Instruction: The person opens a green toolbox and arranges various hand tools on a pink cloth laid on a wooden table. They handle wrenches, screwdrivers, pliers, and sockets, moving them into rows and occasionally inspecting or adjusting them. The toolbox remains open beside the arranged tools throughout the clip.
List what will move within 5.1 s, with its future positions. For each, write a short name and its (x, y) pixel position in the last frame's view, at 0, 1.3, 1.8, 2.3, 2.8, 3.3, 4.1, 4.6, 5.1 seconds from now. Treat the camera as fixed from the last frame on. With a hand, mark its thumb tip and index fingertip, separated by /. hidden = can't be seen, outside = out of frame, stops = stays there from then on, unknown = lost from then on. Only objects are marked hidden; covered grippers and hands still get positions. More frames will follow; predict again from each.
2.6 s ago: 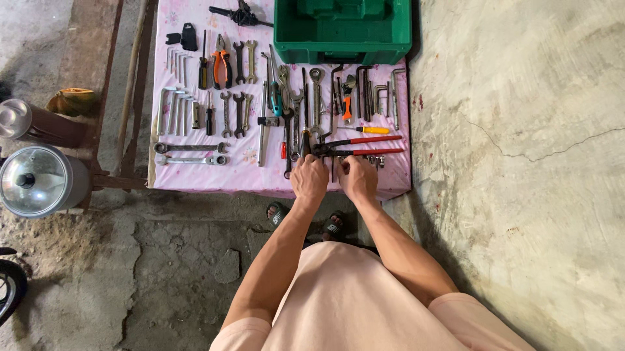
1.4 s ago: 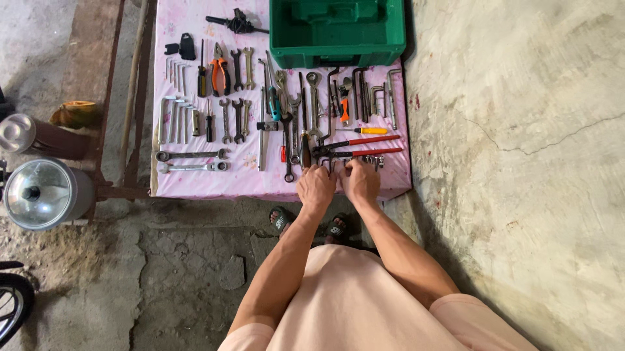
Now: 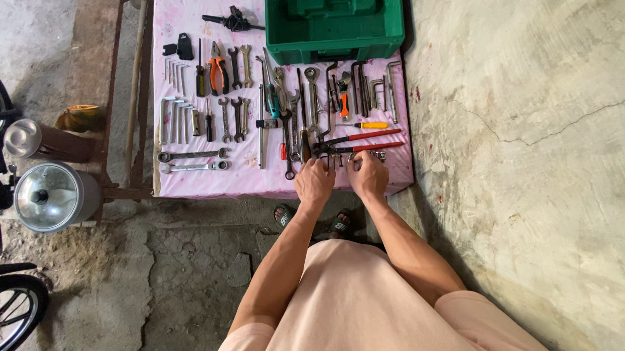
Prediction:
left hand: (331, 169)/(324, 172) (340, 167)/(341, 154) (340, 168)/(342, 156) (345, 172)/(344, 157) (347, 173)/(347, 156) (344, 172)/(343, 157) (352, 168)/(349, 160) stops
right hand: (351, 162)/(357, 160) (347, 178)/(353, 162) (359, 169)/(351, 152) (351, 168)/(358, 152) (356, 168)/(356, 159) (382, 160)/(380, 149) (361, 169)/(364, 167) (362, 170)/(365, 165) (362, 174)/(363, 166)

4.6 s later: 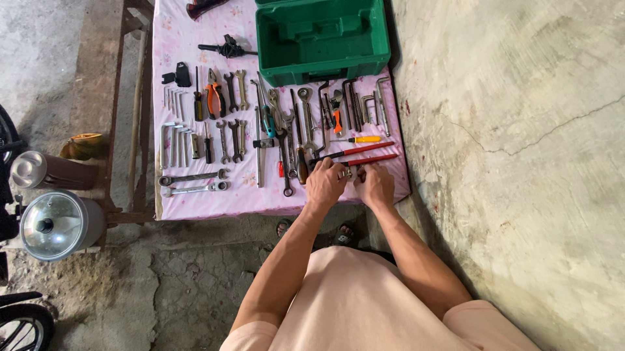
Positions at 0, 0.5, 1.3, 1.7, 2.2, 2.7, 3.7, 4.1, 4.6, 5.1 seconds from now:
left hand: (346, 179)/(342, 169) (346, 179)/(340, 169) (337, 166)/(331, 160) (307, 152)/(304, 146) (306, 147)/(306, 134) (310, 134)/(308, 124) (313, 135)/(310, 125) (311, 134)/(310, 123) (319, 119)/(319, 117) (324, 115)/(323, 123)
right hand: (358, 179)/(361, 174) (359, 183)/(359, 174) (353, 175)/(356, 167) (331, 152)/(333, 145) (319, 133)/(320, 129) (331, 115)/(330, 109) (331, 110)/(331, 108) (328, 122)/(329, 118) (329, 122)/(330, 119) (330, 126)/(331, 123)

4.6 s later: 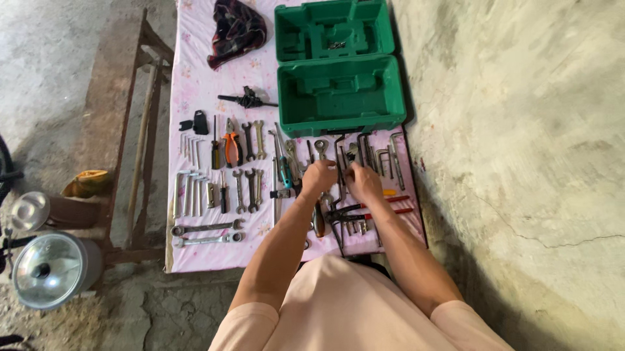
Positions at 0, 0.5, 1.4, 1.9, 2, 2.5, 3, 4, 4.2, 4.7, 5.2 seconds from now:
left hand: (336, 169)/(334, 165) (338, 162)/(336, 168) (332, 161)/(325, 165) (326, 176)/(325, 173) (326, 177)/(326, 173) (327, 180)/(326, 175) (326, 181)/(326, 176) (327, 178)/(325, 175) (325, 178)/(324, 175) stops
right hand: (348, 175)/(348, 172) (349, 180)/(349, 177) (349, 175)/(348, 171) (347, 172)/(347, 165) (347, 171)/(347, 165) (347, 170)/(346, 165) (347, 168)/(345, 164) (345, 173)/(344, 168) (349, 165)/(349, 160) stops

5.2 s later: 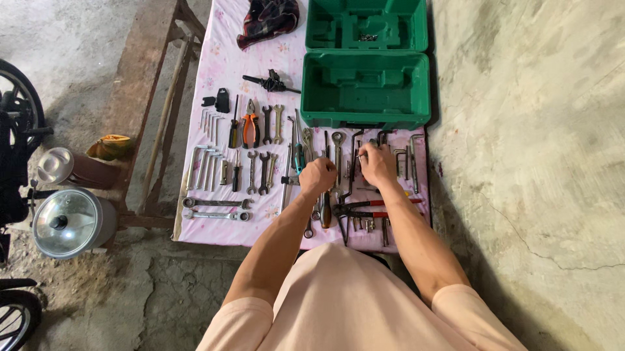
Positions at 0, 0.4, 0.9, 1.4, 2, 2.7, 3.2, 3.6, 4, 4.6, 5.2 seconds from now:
short silver metal bit: (361, 156) (370, 156) (365, 148) (362, 146) (368, 144) (364, 151) (346, 160) hidden hidden hidden hidden
left hand: (333, 170)/(333, 168) (351, 180)/(347, 166) (353, 180)/(354, 175) (352, 179)/(354, 173) (356, 177)/(357, 170) (334, 162)/(333, 161) (332, 180)/(330, 176) (326, 180)/(324, 177) (327, 180)/(320, 180) (329, 180)/(324, 179) (325, 176)/(321, 176)
right hand: (363, 157)/(364, 152) (370, 156)/(372, 153) (366, 145)/(366, 141) (362, 144)/(359, 141) (367, 140)/(366, 137) (363, 154)/(364, 153) (345, 156)/(346, 153) (346, 163)/(345, 162) (339, 174)/(332, 166) (338, 173)/(336, 165) (345, 181)/(333, 168)

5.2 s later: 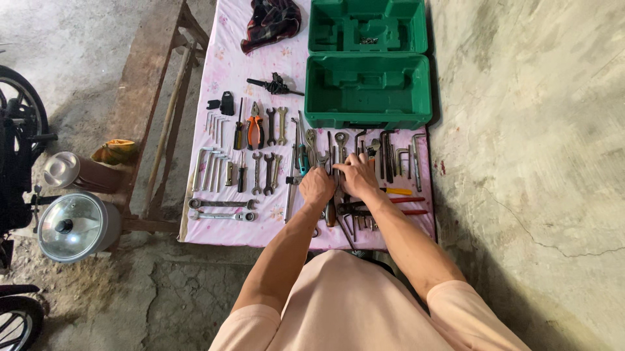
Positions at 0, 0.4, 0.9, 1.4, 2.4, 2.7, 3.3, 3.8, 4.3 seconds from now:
small red screwdriver: (309, 205) (309, 205) (309, 205) (309, 205) (314, 201) (328, 190) (333, 175) (335, 167) (320, 160)
yellow-handled screwdriver: (398, 191) (398, 191) (398, 191) (398, 191) (398, 191) (398, 191) (390, 187) (366, 161) (336, 156)
left hand: (328, 175)/(324, 176) (331, 178)/(324, 177) (324, 166)/(322, 167) (316, 184)/(313, 181) (310, 197)/(311, 194) (326, 186)/(324, 183) (328, 170)/(332, 163) (331, 162)/(337, 156) (317, 159)/(323, 153)
right hand: (347, 180)/(335, 167) (343, 177)/(335, 167) (340, 177)/(339, 164) (330, 181)/(325, 181) (318, 199)/(318, 195) (332, 193)/(333, 187) (394, 193)/(391, 185) (367, 166)/(364, 159) (346, 165)/(335, 147)

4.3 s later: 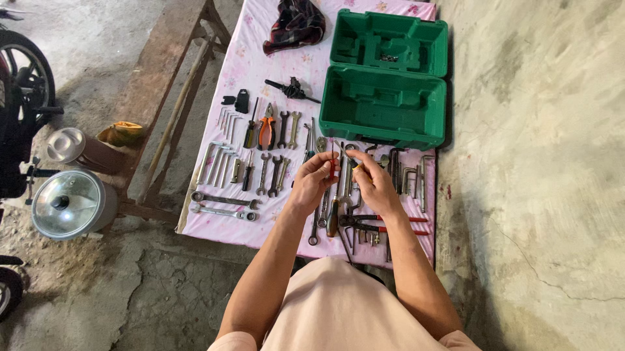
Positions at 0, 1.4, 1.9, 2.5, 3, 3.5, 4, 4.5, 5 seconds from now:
yellow-handled screwdriver: (353, 161) (361, 165) (346, 155) (342, 153) (342, 151) (343, 152) (344, 152) (345, 151) (349, 157)
left hand: (328, 162)/(335, 157) (332, 149)/(342, 144) (330, 141)/(338, 130) (326, 140)/(335, 130) (330, 139)/(338, 129) (327, 136)/(334, 128) (330, 136)/(336, 127) (329, 135)/(335, 126) (335, 138)/(340, 130)
right hand: (357, 172)/(349, 153) (355, 161)/(357, 155) (342, 158)/(341, 134) (339, 156)/(337, 134) (338, 152)/(338, 131) (339, 153)/(337, 131) (341, 153)/(340, 131) stops

